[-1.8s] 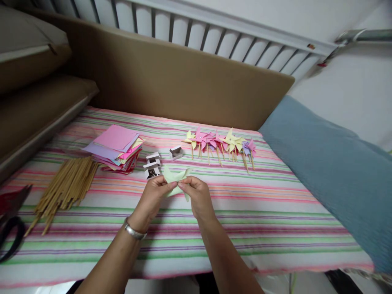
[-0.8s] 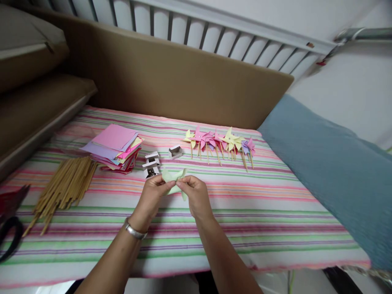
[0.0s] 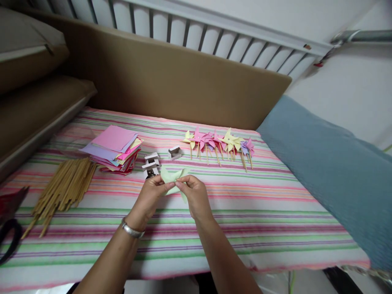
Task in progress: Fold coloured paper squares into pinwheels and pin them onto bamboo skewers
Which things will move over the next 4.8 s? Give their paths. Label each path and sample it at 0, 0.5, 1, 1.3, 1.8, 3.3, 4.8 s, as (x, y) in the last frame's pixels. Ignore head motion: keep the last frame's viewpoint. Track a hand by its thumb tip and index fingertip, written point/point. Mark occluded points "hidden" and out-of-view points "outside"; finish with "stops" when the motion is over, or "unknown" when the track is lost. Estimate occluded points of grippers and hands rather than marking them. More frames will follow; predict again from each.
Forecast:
light green paper pinwheel: (173, 180) (173, 179) (173, 179) (173, 179) (173, 179) (169, 182) (124, 203)
left hand: (176, 183)/(176, 177) (176, 182)/(176, 177) (176, 182)/(175, 178) (176, 182)/(175, 178) (175, 182)/(174, 182) (174, 182)/(173, 184) (120, 192)/(120, 204)

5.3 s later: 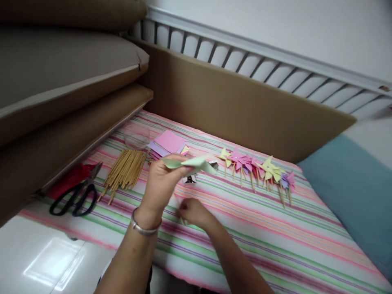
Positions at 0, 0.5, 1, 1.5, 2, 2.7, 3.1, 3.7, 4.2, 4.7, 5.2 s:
light green paper pinwheel: (193, 164) (198, 168) (231, 208) (232, 204) stops
bamboo skewer: (180, 207) (195, 201) (209, 199) (229, 197) (229, 197) (229, 196) (228, 196) stops
left hand: (194, 166)/(192, 162) (199, 171)/(196, 166) (229, 204)/(227, 205) (229, 199)/(229, 198) (227, 199)/(228, 198) stops
right hand: (185, 213)/(188, 219) (197, 202)/(198, 204) (230, 197)/(228, 198) (229, 197)/(228, 197) (230, 197)/(228, 197) (231, 197)/(228, 197) (229, 197)/(228, 197) stops

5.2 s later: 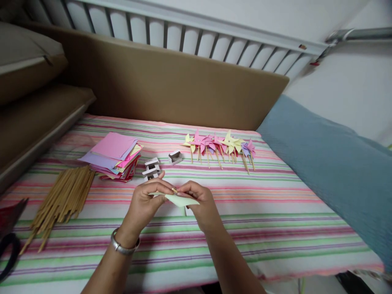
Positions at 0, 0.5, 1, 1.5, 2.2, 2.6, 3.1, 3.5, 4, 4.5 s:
light green paper pinwheel: (179, 200) (179, 199) (178, 200) (179, 199) (177, 199) (177, 198) (177, 198) (176, 197) (163, 180) (157, 176)
left hand: (174, 195)/(175, 195) (174, 194)/(175, 196) (173, 194)/(174, 196) (174, 193)/(175, 193) (173, 192)/(175, 193) (173, 192)/(174, 193) (173, 192)/(172, 193) (172, 191)/(171, 193) (162, 182)/(158, 178) (155, 177)/(149, 172)
right hand: (178, 194)/(179, 196) (177, 194)/(178, 196) (177, 194)/(178, 196) (177, 193)/(177, 194) (177, 193)/(176, 194) (178, 194)/(176, 195) (177, 194)/(175, 194) (178, 193)/(175, 194) (180, 193)/(176, 188) (177, 193)/(176, 194)

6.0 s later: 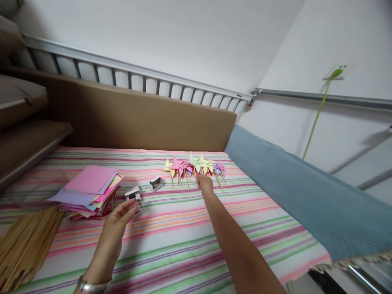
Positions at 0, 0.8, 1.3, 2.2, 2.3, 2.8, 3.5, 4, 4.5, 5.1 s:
bamboo skewer: hidden hidden hidden (62, 236) (62, 240) (61, 241) (64, 249) stops
pink paper square: (92, 179) (92, 179) (92, 179) (92, 179) (92, 179) (92, 179) (92, 181) (91, 181) (115, 183) (136, 203)

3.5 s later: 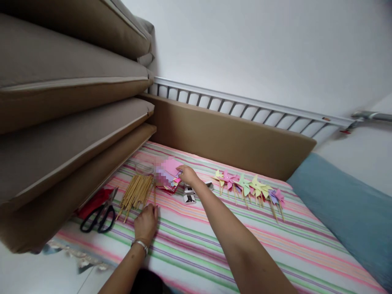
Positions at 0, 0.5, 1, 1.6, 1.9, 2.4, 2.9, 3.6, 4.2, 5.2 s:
pink paper square: (171, 167) (171, 166) (195, 172) (202, 191) (198, 192) (199, 191) (213, 189) (201, 198) (204, 201) (207, 208)
left hand: (157, 207)/(153, 212) (156, 207)/(154, 212) (168, 203)/(173, 206) (197, 191)/(199, 184) (193, 191)/(195, 185) (194, 190)/(196, 185) (195, 190)/(200, 193) (201, 197)/(201, 196) (208, 200)/(207, 201) (208, 214)/(207, 204)
right hand: (176, 172)/(176, 169) (173, 171)/(174, 169) (204, 176)/(198, 172) (215, 208)/(210, 200) (210, 208)/(205, 201) (215, 202)/(214, 196) (221, 202)/(219, 199) (209, 209)/(204, 207) (208, 208)/(207, 210) (209, 211)/(216, 193)

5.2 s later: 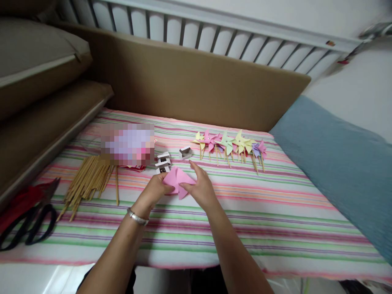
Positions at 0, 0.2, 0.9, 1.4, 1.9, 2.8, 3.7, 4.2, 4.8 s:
pink paper square: (178, 181) (180, 187) (182, 177) (167, 173) (167, 175) (175, 177) (178, 180) (186, 190) (185, 177)
left hand: (178, 188)/(179, 177) (179, 194)/(184, 181) (183, 179)/(182, 175) (169, 172)/(166, 172) (169, 173)/(166, 173) (178, 179)/(175, 179) (178, 182)/(175, 186) (183, 193)/(181, 185) (186, 178)/(185, 176)
right hand: (182, 184)/(189, 161) (183, 188)/(182, 167) (185, 175)/(192, 163) (187, 179)/(183, 171) (183, 185)/(176, 185) (178, 182)/(178, 184) (180, 183)/(183, 164) (187, 191)/(181, 170) (186, 176)/(194, 163)

